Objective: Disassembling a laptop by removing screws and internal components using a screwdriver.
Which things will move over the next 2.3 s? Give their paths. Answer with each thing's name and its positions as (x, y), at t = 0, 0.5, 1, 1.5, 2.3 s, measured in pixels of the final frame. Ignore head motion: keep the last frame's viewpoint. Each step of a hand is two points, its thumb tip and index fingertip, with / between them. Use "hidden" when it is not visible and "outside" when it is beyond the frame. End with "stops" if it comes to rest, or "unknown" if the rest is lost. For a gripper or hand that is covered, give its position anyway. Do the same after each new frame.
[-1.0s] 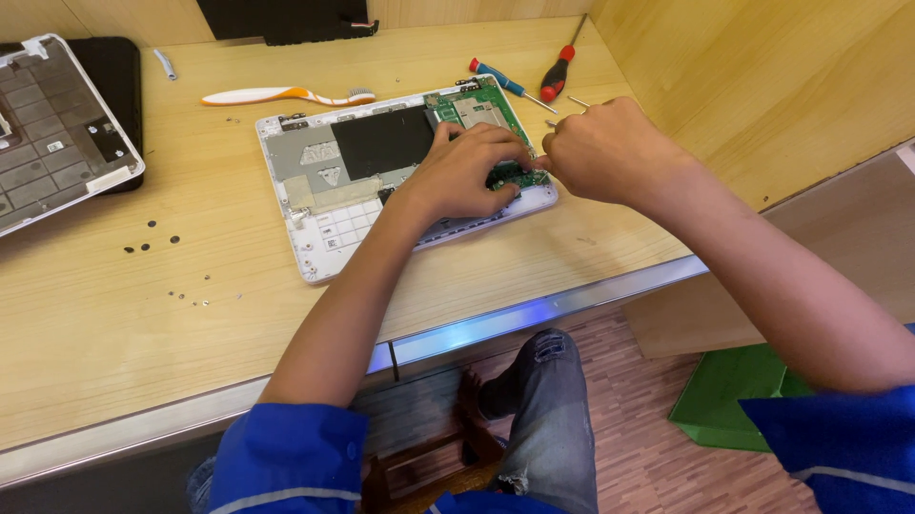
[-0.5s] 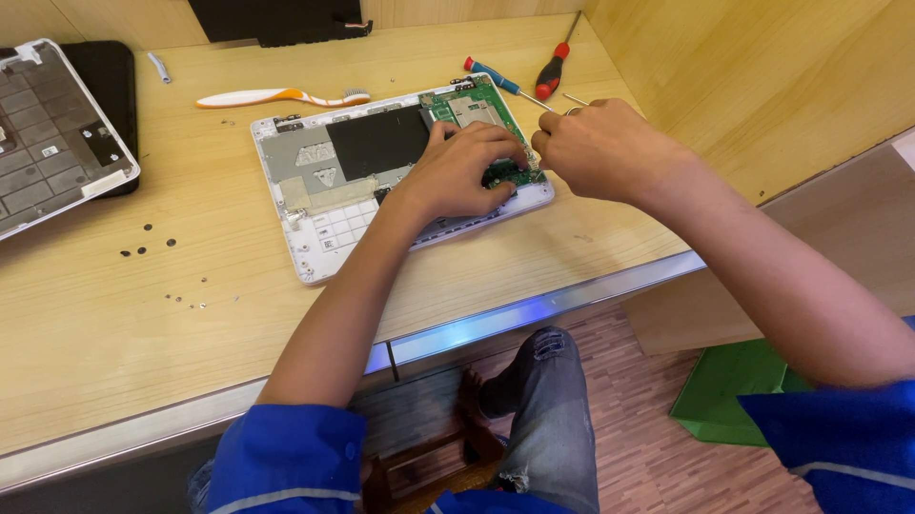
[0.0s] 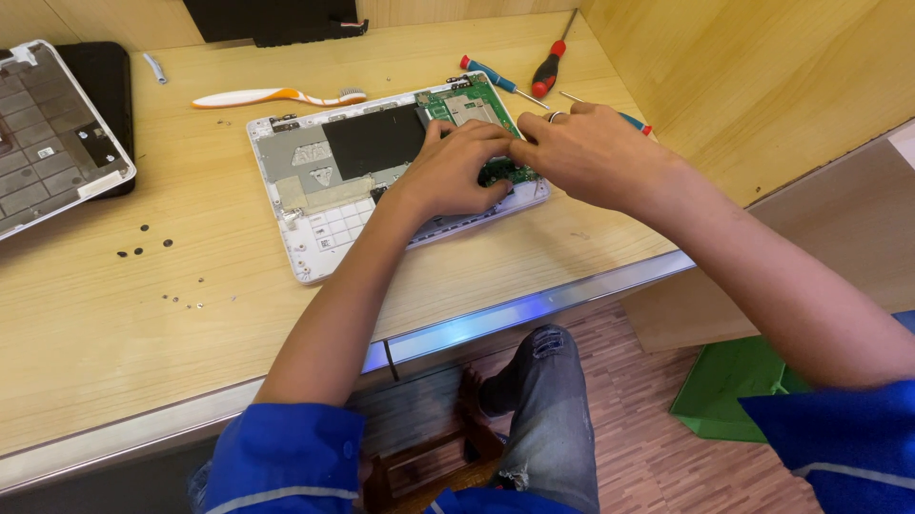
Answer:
thin metal tweezer-like tool: (535, 147) (552, 162) (543, 160) stops
left hand: (508, 188)/(517, 163) (510, 185)/(531, 172) (510, 186)/(534, 173) (510, 185)/(530, 178) (511, 192)/(525, 175)
right hand: (557, 161)/(543, 154) (550, 147)/(576, 144) (542, 149)/(561, 141) (555, 155)/(542, 148) (550, 165)/(557, 147)

